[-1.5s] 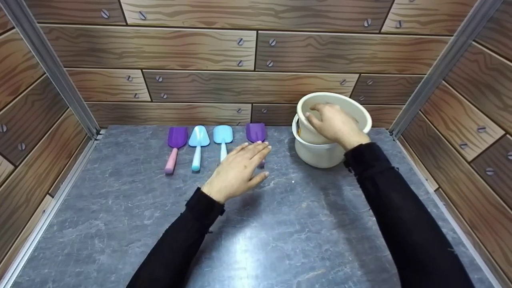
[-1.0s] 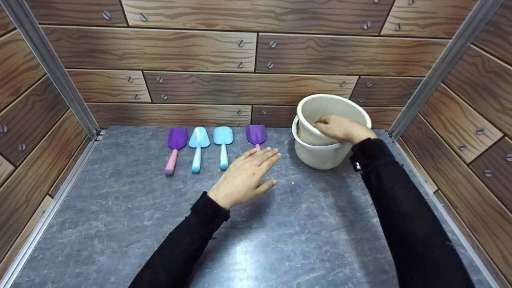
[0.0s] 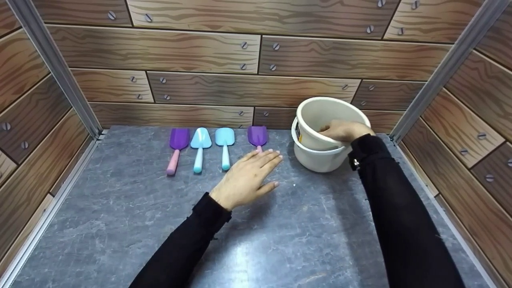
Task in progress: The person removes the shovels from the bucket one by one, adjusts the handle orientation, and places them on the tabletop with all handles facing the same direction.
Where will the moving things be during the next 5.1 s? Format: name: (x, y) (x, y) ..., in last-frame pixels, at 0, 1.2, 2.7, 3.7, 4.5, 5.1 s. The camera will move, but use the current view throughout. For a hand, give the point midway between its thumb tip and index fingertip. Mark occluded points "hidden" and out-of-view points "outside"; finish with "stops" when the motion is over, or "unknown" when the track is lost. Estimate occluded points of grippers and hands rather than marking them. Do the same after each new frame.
light blue pointed shovel: hidden hidden (322, 114) (332, 99) (320, 98) (305, 113)
right hand: (320, 142) (316, 141) (331, 111) (337, 100) (333, 104) (319, 123)

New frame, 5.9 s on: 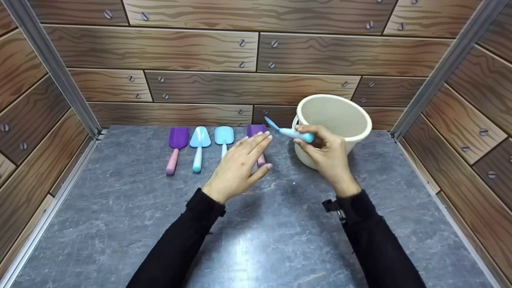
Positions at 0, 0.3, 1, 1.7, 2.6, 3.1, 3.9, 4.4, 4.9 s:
light blue pointed shovel: (286, 132) (281, 137) (275, 148) (271, 154) (267, 161) (249, 176) (223, 193) (217, 197) (214, 191)
left hand: (279, 155) (278, 154) (276, 157) (275, 161) (267, 169) (248, 182) (227, 204) (222, 208) (220, 203)
right hand: (303, 141) (298, 147) (288, 158) (285, 160) (277, 169) (273, 176) (269, 183) stops

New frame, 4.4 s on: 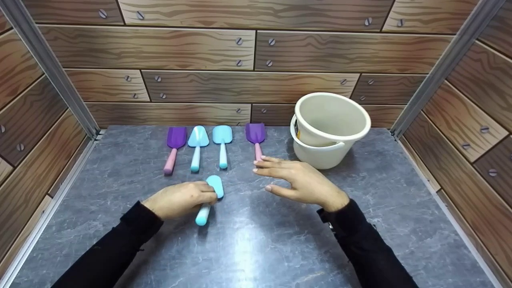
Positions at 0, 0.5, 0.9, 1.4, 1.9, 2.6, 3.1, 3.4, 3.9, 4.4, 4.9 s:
light blue pointed shovel: (210, 199) (207, 192) (207, 193) (201, 178) stops
left hand: (220, 208) (218, 203) (218, 201) (229, 182) (243, 163) (253, 164) (260, 169) (264, 173) (269, 178) (273, 184) (273, 186)
right hand: (267, 182) (267, 185) (267, 185) (270, 179) (278, 164) (306, 142) (324, 125) (324, 121) (323, 126) (322, 135) (327, 145)

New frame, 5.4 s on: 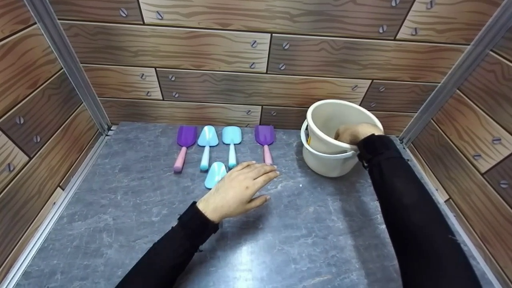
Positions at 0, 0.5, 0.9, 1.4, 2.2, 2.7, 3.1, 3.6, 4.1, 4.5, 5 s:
light blue square shovel: hidden hidden (337, 130) (343, 116) (346, 103) (344, 101) (337, 105) (320, 118) (302, 132) (289, 143) (277, 158)
left hand: (281, 188) (280, 187) (280, 186) (278, 185) (277, 184) (277, 182) (276, 181) (274, 179) (272, 174) stops
right hand: (344, 157) (343, 141) (346, 125) (350, 109) (356, 98) (355, 98) (349, 106) (333, 120) (316, 135) (303, 146) (290, 162)

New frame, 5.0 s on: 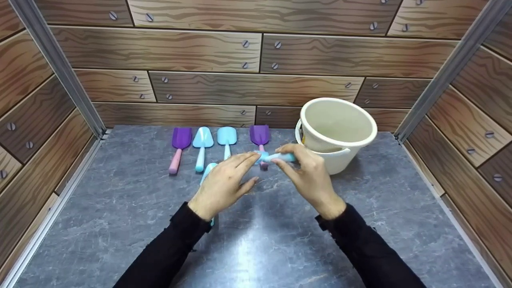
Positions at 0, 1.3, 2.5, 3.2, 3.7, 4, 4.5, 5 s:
light blue square shovel: (270, 158) (262, 182) (242, 192) (242, 195) (240, 215) stops
left hand: (267, 170) (266, 185) (245, 199) (247, 200) (263, 182) (267, 178) (274, 182) (277, 185)
right hand: (284, 161) (269, 189) (287, 173) (295, 162) (317, 133) (322, 125) (323, 124) (333, 139)

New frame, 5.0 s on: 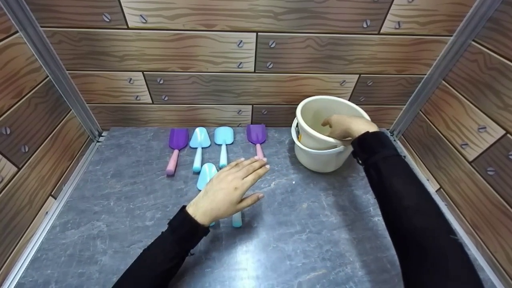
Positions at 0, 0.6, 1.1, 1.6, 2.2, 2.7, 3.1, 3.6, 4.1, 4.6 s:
green shovel with wooden handle: hidden hidden hidden (325, 133) (326, 114) (332, 108) (336, 105) (333, 102) (325, 108) (308, 124)
right hand: (329, 137) (340, 151) (341, 150) (335, 135) (338, 107) (343, 98) (347, 94) (347, 96) (339, 107) (318, 128)

